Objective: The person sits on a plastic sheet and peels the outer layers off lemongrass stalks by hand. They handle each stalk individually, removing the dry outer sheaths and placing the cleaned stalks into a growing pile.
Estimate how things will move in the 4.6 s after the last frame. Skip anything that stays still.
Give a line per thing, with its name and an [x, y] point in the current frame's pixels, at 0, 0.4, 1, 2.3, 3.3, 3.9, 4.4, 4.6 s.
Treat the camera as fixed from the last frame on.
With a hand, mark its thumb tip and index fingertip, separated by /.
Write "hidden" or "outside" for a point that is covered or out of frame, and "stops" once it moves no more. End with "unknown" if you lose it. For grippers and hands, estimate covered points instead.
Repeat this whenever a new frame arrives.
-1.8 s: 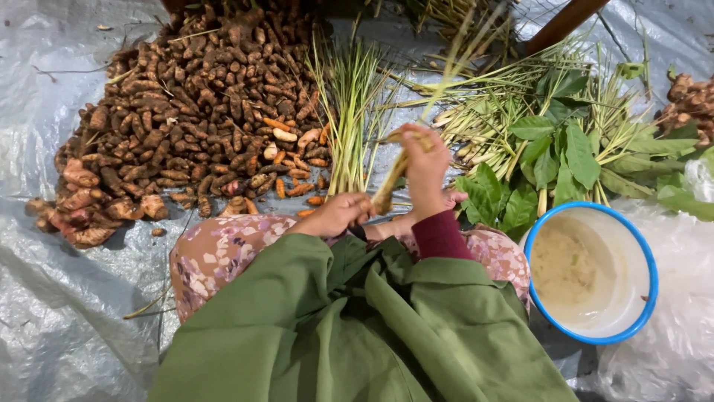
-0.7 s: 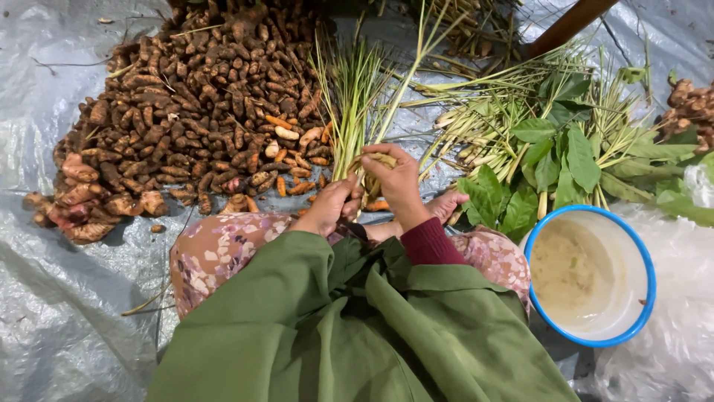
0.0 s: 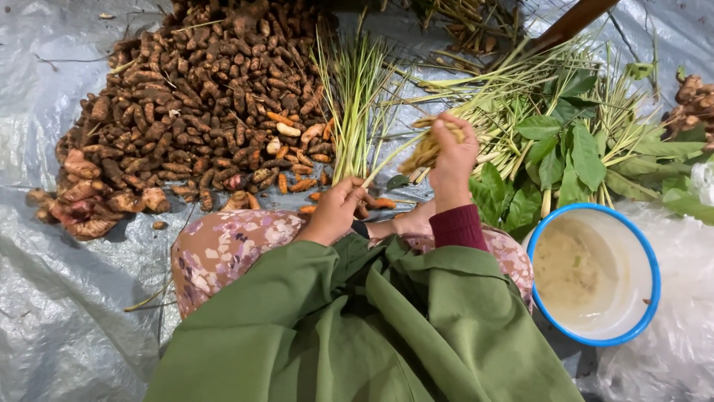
wad of dry lemongrass peelings: [430, 146] [365, 170] [428, 141] [382, 169] [412, 145] [391, 162] [418, 147] [378, 167]
lemongrass stalk: [423, 136] [372, 93] [427, 125] hidden hidden hidden hidden hidden
lemongrass stalk: hidden hidden hidden [423, 121] [396, 98] [387, 114] [426, 133] [375, 112]
left hand: [366, 189]/[372, 186] [358, 175]/[356, 182] [380, 226]/[375, 228] [351, 173]/[362, 165] [350, 170]/[353, 169] [357, 177]/[362, 189] [367, 197]/[371, 180] [357, 180]/[354, 174]
right hand: [432, 120]/[442, 112] [348, 168]/[352, 155] [419, 128]/[430, 114] [380, 152]/[403, 141] [437, 119]/[417, 119] [396, 136]/[394, 144] [427, 122]/[426, 125] [379, 147]/[380, 152]

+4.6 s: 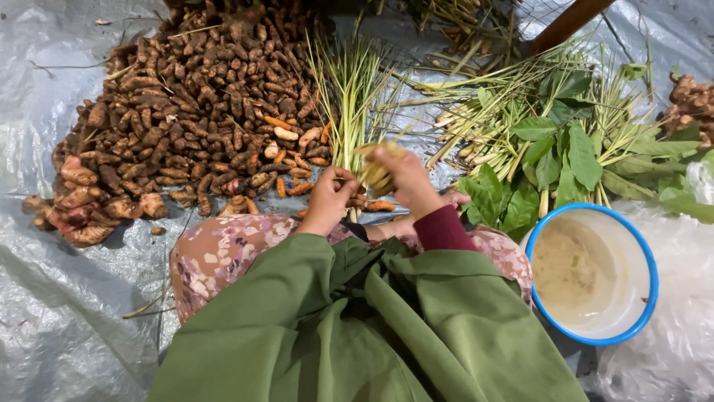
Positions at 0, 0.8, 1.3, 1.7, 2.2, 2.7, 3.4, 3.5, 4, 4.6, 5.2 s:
wad of dry lemongrass peelings: [375, 170] [408, 157] [365, 181] [349, 190] [347, 190] [374, 178] [417, 158] [440, 147] [427, 169] [375, 165] [385, 166]
lemongrass stalk: [371, 115] [419, 133] [388, 109] [310, 108] [297, 113] [335, 101] [414, 146] [403, 146] hidden hidden hidden
lemongrass stalk: hidden hidden hidden hidden hidden hidden hidden hidden hidden [419, 119] [395, 117]
left hand: [354, 183]/[352, 177] [373, 195]/[374, 194] [346, 175]/[344, 170] [351, 170]/[342, 173] [324, 158]/[335, 158] [343, 175]/[326, 133] [367, 198]/[370, 203] [356, 196]/[358, 199] [345, 187]/[336, 179] [353, 172]/[353, 163] [374, 193]/[364, 186]
right hand: [376, 150]/[377, 155] [411, 131]/[414, 139] [353, 170]/[358, 170] [349, 197]/[349, 190] [336, 196]/[338, 197] [365, 165]/[366, 171] [420, 130]/[421, 139] [448, 119]/[445, 127] [427, 157]/[442, 153] [356, 161]/[365, 154] [373, 153]/[373, 142]

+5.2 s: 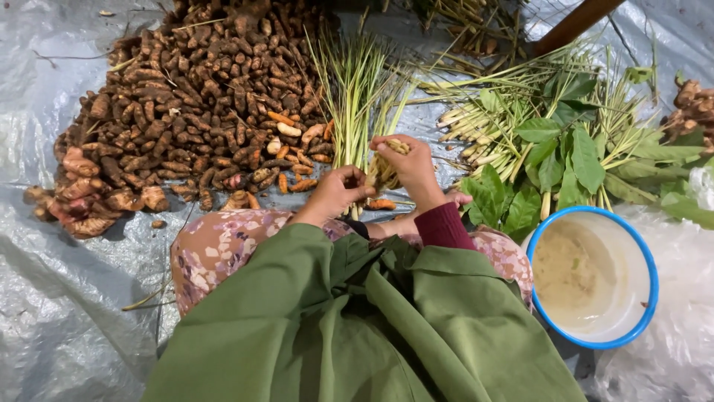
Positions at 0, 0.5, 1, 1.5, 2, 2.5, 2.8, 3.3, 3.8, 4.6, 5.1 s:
wad of dry lemongrass peelings: [386, 163] [399, 163] [445, 144] [367, 163] [366, 149] [368, 158] [381, 153] [422, 137] [370, 164] [387, 150] [374, 163]
lemongrass stalk: [397, 114] [394, 117] [390, 124] [393, 101] [377, 92] [374, 92] [400, 108] [430, 126] [390, 101] [408, 112] [397, 100]
left hand: [375, 190]/[365, 183] [370, 196]/[371, 184] [370, 187]/[364, 183] [352, 171]/[356, 167] [355, 170]/[356, 165] [354, 171]/[353, 166] [370, 185]/[368, 179] [379, 201]/[375, 191] [352, 169]/[346, 167] [363, 180]/[365, 171] [362, 172]/[355, 166]
right hand: [375, 150]/[375, 139] [385, 149]/[389, 144] [463, 112]/[461, 121] [374, 142]/[360, 153] [365, 151]/[402, 143] [360, 155]/[365, 160] [378, 136]/[384, 139] [430, 121]/[432, 126] [361, 158]/[380, 143] [385, 139]/[385, 126] [361, 153]/[363, 142]

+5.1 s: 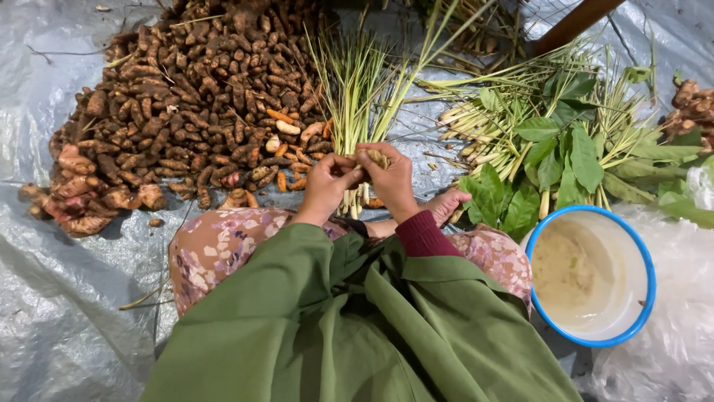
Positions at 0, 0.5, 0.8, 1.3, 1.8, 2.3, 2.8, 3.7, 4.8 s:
wad of dry lemongrass peelings: [375, 161] [415, 142] [365, 166] [419, 140] [496, 173] [482, 155] [368, 175] [419, 149] [419, 152]
lemongrass stalk: [398, 98] [433, 120] [390, 96] [409, 157] [356, 129] [359, 124] hidden hidden hidden
lemongrass stalk: hidden hidden hidden hidden hidden [534, 102] [404, 106] [425, 119] [428, 117]
left hand: [362, 170]/[355, 164] [368, 181]/[364, 179] [357, 177]/[352, 167] [366, 257]/[369, 248] [308, 249]/[315, 241] [349, 180]/[332, 175] [365, 187]/[365, 176] [366, 199]/[375, 196] [370, 192]/[366, 183]
right hand: [362, 152]/[364, 140] [409, 122]/[410, 120] [351, 161]/[352, 151] [415, 118]/[418, 113] [496, 169]/[508, 160] [474, 142]/[481, 138] [360, 174]/[362, 160] [411, 134]/[411, 128] [405, 134]/[413, 125]

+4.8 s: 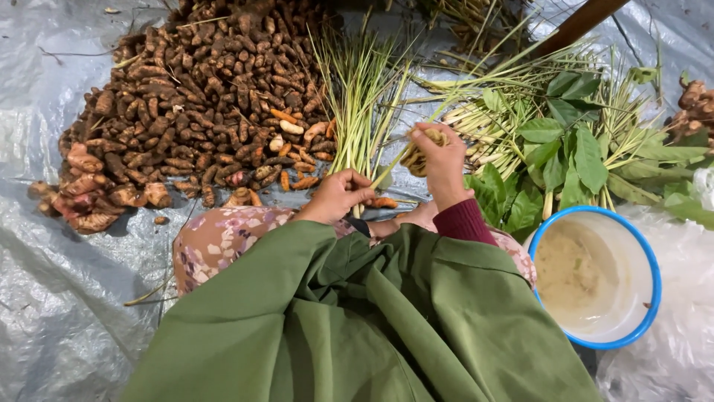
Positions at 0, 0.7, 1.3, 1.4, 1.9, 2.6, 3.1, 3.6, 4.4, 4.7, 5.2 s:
wad of dry lemongrass peelings: [422, 152] [403, 159] [456, 140] [455, 141] [374, 176] [439, 147] [466, 167] [468, 162] [363, 212] [370, 222] [458, 140]
lemongrass stalk: [432, 117] [422, 112] [441, 139] [440, 140] [408, 105] [426, 142] [366, 132] hidden hidden hidden hidden
thick lemongrass stalk: hidden hidden hidden hidden hidden hidden hidden hidden [434, 140] [377, 116] [331, 97]
left hand: [373, 192]/[369, 183] [370, 181]/[368, 182] [377, 200]/[371, 196] [377, 199]/[370, 195] [360, 171]/[361, 178] [376, 229]/[379, 217] [358, 203]/[347, 187] [356, 195]/[352, 192] [360, 166]/[367, 175] [366, 176]/[370, 180] [334, 153]/[338, 140]
right hand: [408, 135]/[417, 126] [390, 143]/[400, 138] [455, 119]/[467, 113] [449, 121]/[461, 113] [361, 169]/[366, 158] [434, 126]/[443, 118] [467, 150]/[482, 146] [476, 150]/[489, 142] [352, 196]/[360, 195] [352, 229]/[353, 219] [480, 125]/[486, 116]

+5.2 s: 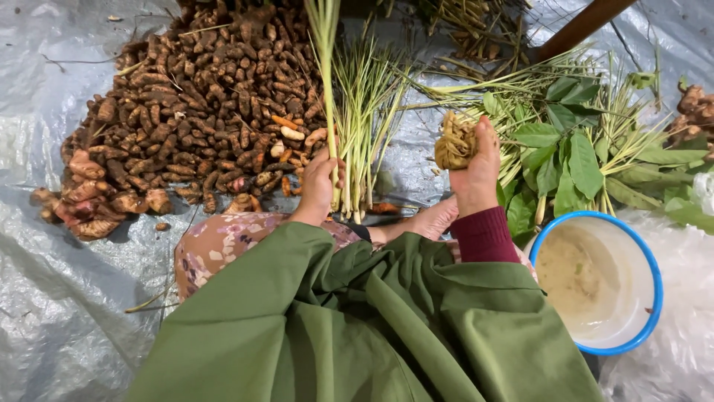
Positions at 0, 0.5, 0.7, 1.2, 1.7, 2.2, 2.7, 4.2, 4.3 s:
wad of dry lemongrass peelings: [455, 142] [354, 180] [373, 169] [410, 157] [390, 167] [414, 160] [373, 182] [406, 161] [376, 180]
thick lemongrass stalk: [329, 100] [392, 96] [418, 100] [440, 108] [424, 109] [429, 125] [409, 109] [429, 122] [410, 112]
left hand: [332, 156]/[336, 143] [346, 172]/[358, 168] [357, 176]/[369, 174] [373, 192]/[377, 187] [367, 186]/[371, 183] [370, 187]/[375, 187] [357, 183]/[364, 175] [358, 178]/[365, 197] [354, 179]/[364, 193]
right hand: [477, 127]/[482, 118] [351, 182]/[347, 161] [365, 167]/[360, 153] [405, 145]/[406, 137] [389, 160]/[414, 132] [407, 140]/[408, 131] [359, 173]/[358, 161] [385, 149]/[389, 147] [364, 167]/[367, 161]

